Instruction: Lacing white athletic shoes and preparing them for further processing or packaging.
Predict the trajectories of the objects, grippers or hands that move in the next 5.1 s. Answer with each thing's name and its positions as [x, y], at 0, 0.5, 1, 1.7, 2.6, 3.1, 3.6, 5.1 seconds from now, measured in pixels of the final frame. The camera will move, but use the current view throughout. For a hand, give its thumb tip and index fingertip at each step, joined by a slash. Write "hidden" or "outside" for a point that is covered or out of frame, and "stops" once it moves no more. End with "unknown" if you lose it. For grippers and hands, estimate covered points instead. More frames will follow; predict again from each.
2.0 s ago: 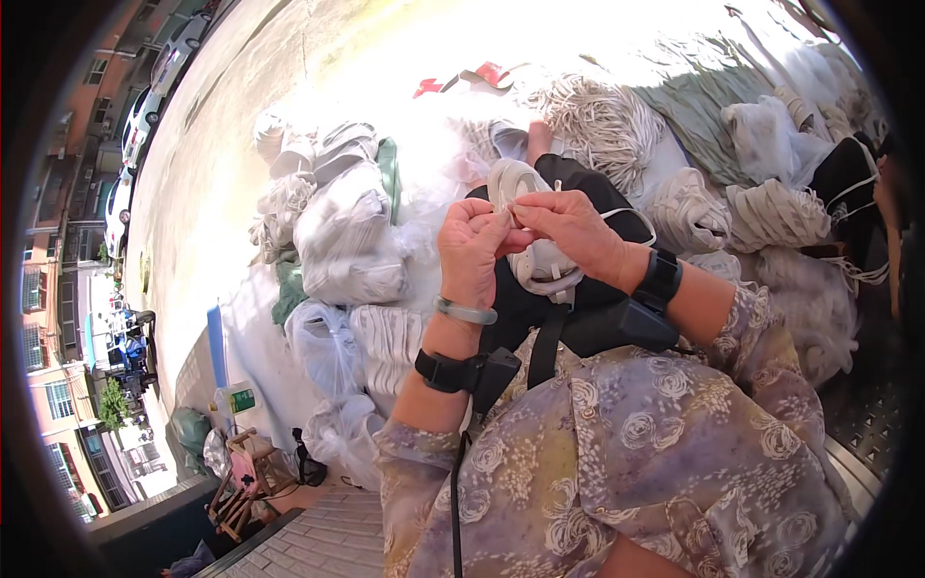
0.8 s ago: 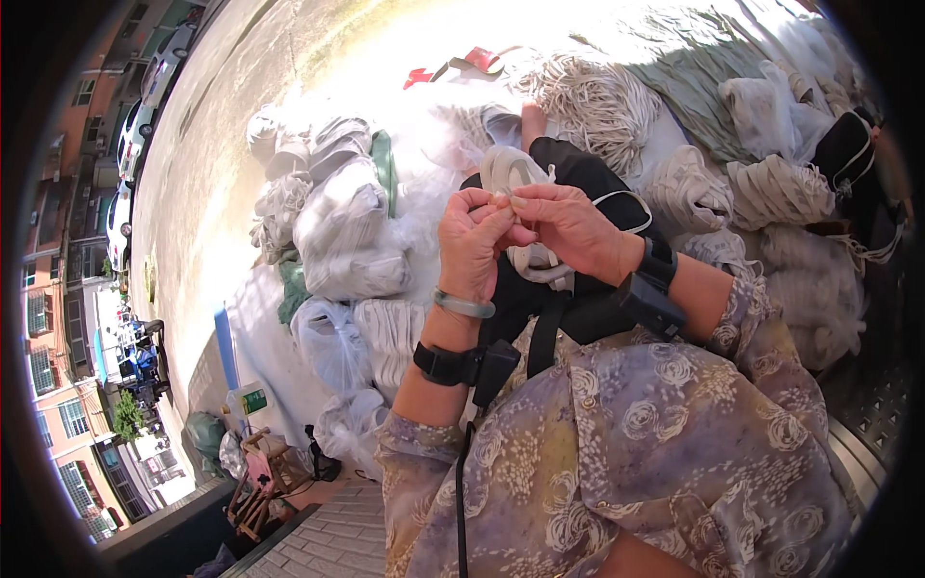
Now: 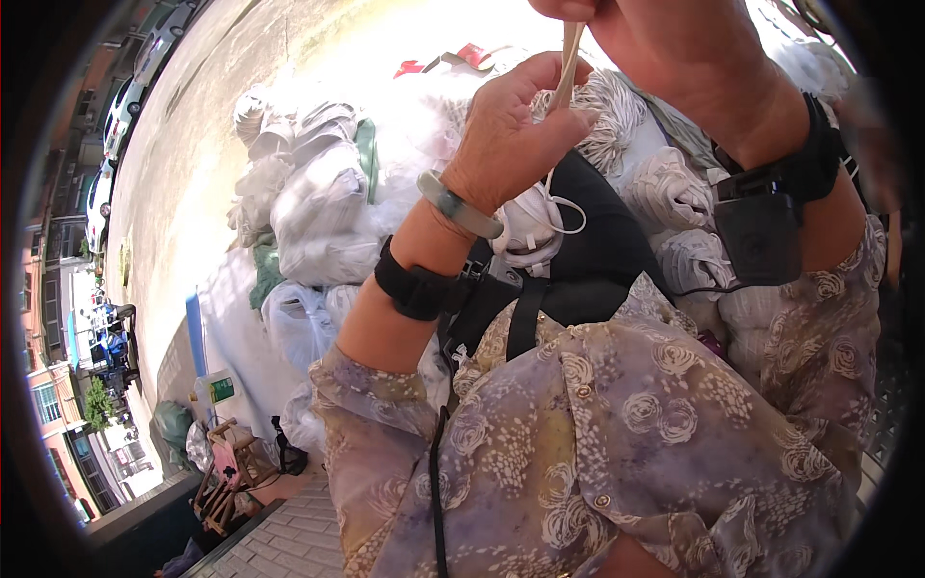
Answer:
white athletic shoe: [526, 224] [526, 224] [526, 224] [526, 224] [526, 224] [494, 193] [495, 208] [501, 196]
white flat shoelace: [565, 79] [588, 35] [657, 207] [569, 234] [515, 211] [583, 229] [574, 231] [527, 212]
left hand: [589, 116]/[585, 91] [601, 75]/[610, 88] [663, 249]/[643, 262] [560, 251]/[548, 270] [567, 241]/[557, 261] [574, 250]/[568, 265] [565, 251]/[556, 270] [601, 273]/[589, 270]

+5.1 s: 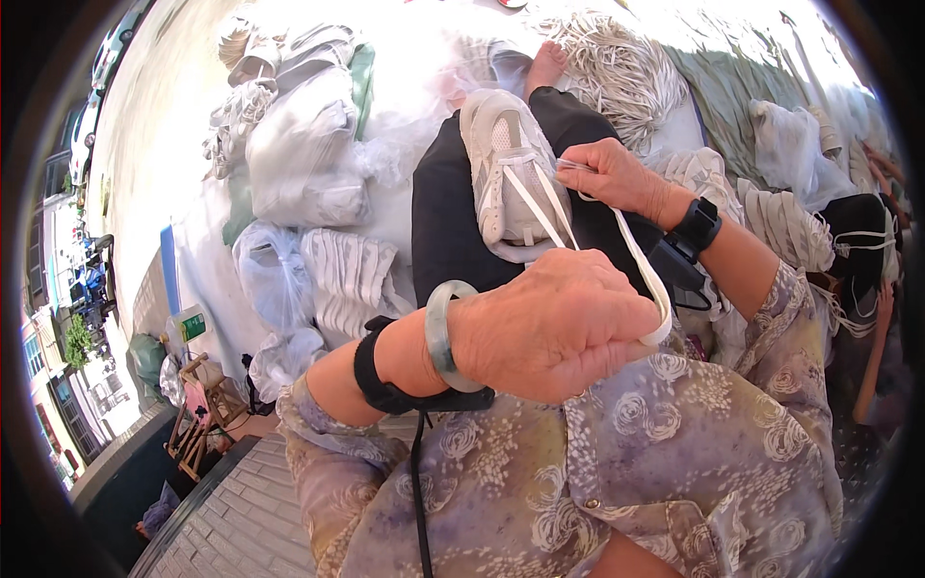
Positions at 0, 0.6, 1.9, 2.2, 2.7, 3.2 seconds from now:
white flat shoelace: [549, 214] [546, 209] [526, 165] [531, 172] [525, 171] [512, 177]
left hand: [635, 349]/[621, 340] [598, 354]/[608, 344] [501, 188]/[500, 175] [502, 182]/[506, 174] [404, 245]/[404, 244] [250, 385]/[248, 385]
right hand: [558, 174]/[565, 182] [563, 220]/[553, 203] [557, 174]/[551, 170] [566, 193]/[563, 192] [674, 193]/[671, 183] [568, 79]/[565, 76]

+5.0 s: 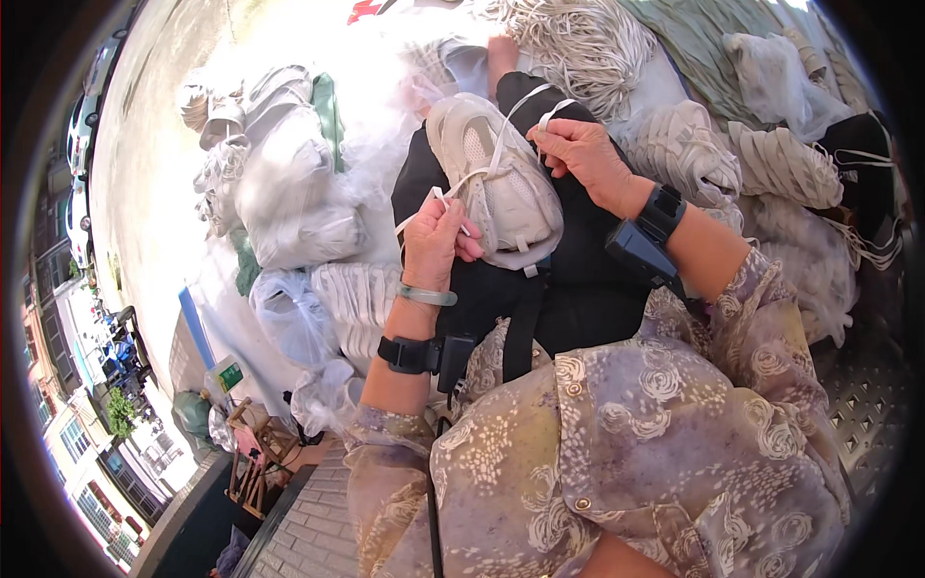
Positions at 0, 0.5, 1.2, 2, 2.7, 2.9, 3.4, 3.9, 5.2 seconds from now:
white athletic shoe: [494, 181] [494, 181] [494, 181] [494, 181] [493, 171] [496, 173] [493, 166] [509, 166] [494, 178]
white flat shoelace: [490, 169] [491, 170] [493, 171] [491, 166] [469, 175] [472, 176] [429, 192] [562, 149] [513, 164]
left hand: [455, 200]/[467, 208] [463, 196]/[472, 208] [460, 189]/[457, 186] [477, 179]/[459, 180] [475, 207]/[470, 178] [478, 199]/[479, 174] [479, 193]/[486, 166] [491, 200]/[489, 175] [509, 199]/[506, 205]
right hand: [532, 134]/[528, 143] [531, 145]/[525, 143] [524, 156]/[525, 146] [541, 150]/[547, 144] [498, 195]/[491, 183] [499, 191]/[497, 177] [500, 176]/[492, 161] [859, 212]/[863, 212] [546, 202]/[532, 181]

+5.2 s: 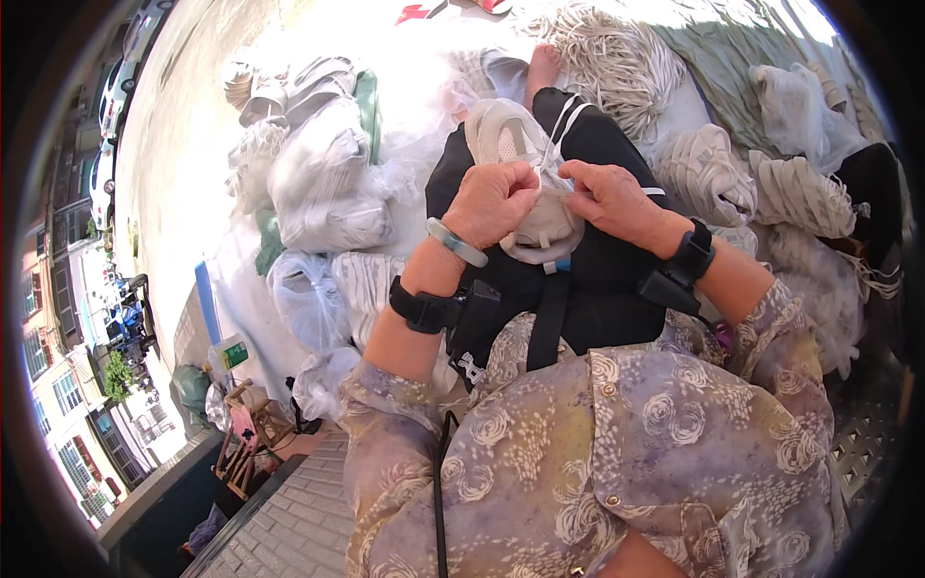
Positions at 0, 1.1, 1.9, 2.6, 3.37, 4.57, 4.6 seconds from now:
white flat shoelace: [546, 163] [539, 185] [546, 159] [544, 153] [543, 153] [549, 162] [549, 165]
left hand: [540, 193]/[537, 199] [509, 188]/[501, 187] [530, 187]/[527, 177] [540, 188]/[536, 175] stops
right hand: [574, 203]/[562, 182] [628, 212]/[630, 210] [575, 183]/[568, 171] [560, 187]/[562, 170] [561, 188]/[558, 175] [563, 179]/[561, 173] [563, 179]/[561, 173]

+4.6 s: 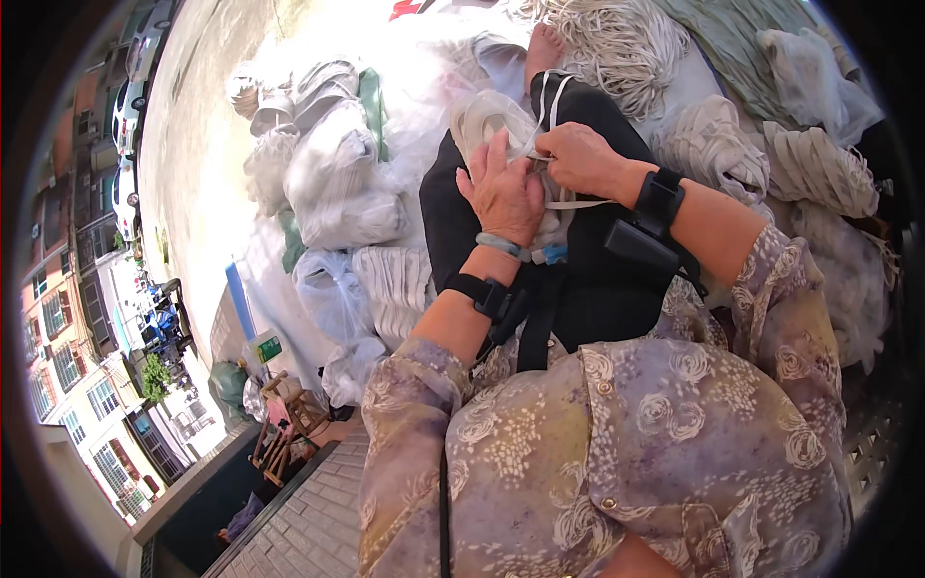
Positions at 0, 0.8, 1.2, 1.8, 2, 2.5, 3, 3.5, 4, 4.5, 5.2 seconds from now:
white flat shoelace: [538, 153] [505, 169] [516, 170] [531, 161] [530, 160] [514, 167] [509, 192] [507, 186] [495, 181] [503, 183] [505, 169]
left hand: [535, 177]/[528, 168] [356, 351]/[354, 351] [396, 295]/[391, 297] [529, 204]/[530, 172] [533, 199]/[532, 165] [505, 200]/[494, 198] [456, 275]/[453, 279] [413, 284]/[412, 289] [400, 278]/[401, 281] [429, 304]/[431, 308] [333, 294]/[337, 290]
right hand: [552, 167]/[551, 161] [555, 167]/[538, 123] [543, 145]/[527, 117] [547, 164]/[561, 162] [541, 161]/[554, 159] [541, 154]/[548, 150] [528, 160]/[544, 159] [536, 155]/[546, 148] [544, 191]/[551, 182] [548, 184]/[552, 175] [705, 174]/[698, 153]

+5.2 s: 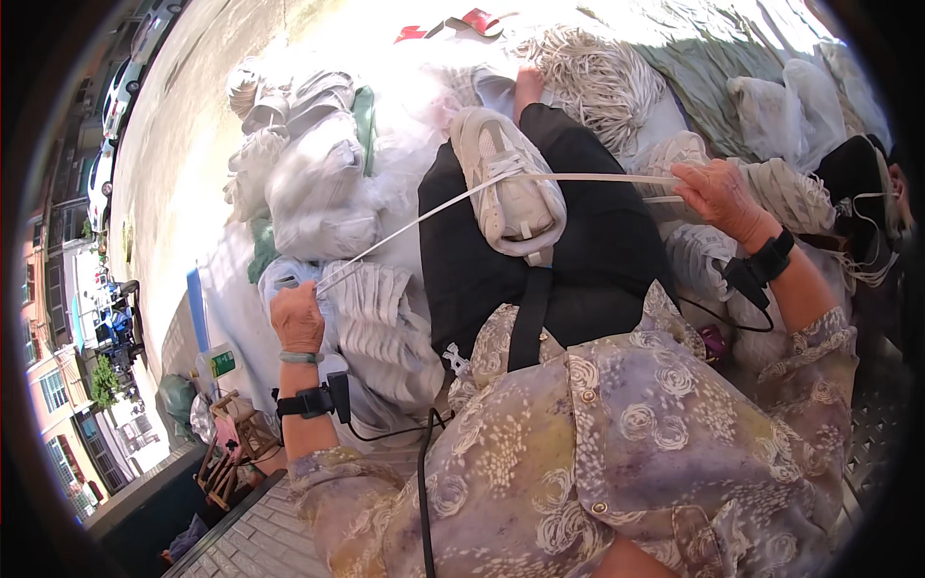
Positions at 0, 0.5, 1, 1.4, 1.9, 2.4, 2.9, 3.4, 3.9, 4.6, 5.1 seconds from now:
white flat shoelace: [509, 173] [522, 172] [511, 174] [508, 175] [512, 179] [513, 181] [513, 178] [499, 164] [498, 165] [488, 169] [533, 194]
left hand: [311, 293]/[315, 289] [220, 382]/[222, 379] [290, 338]/[294, 357] [481, 214]/[488, 231] [479, 191]/[482, 206] [480, 201]/[481, 202] [484, 192]/[484, 189] [483, 183]/[482, 175] [495, 182]/[479, 176] [497, 203]/[496, 183] [492, 205]/[493, 183]
right hand: [684, 190]/[678, 171] [847, 196]/[845, 181] [765, 181]/[764, 197] [559, 169]/[551, 178] [552, 157]/[553, 161] [550, 163]/[551, 162] [554, 171]/[564, 170] [534, 186]/[522, 174] [535, 188]/[525, 174] [512, 189]/[517, 186] [662, 243]/[670, 242]

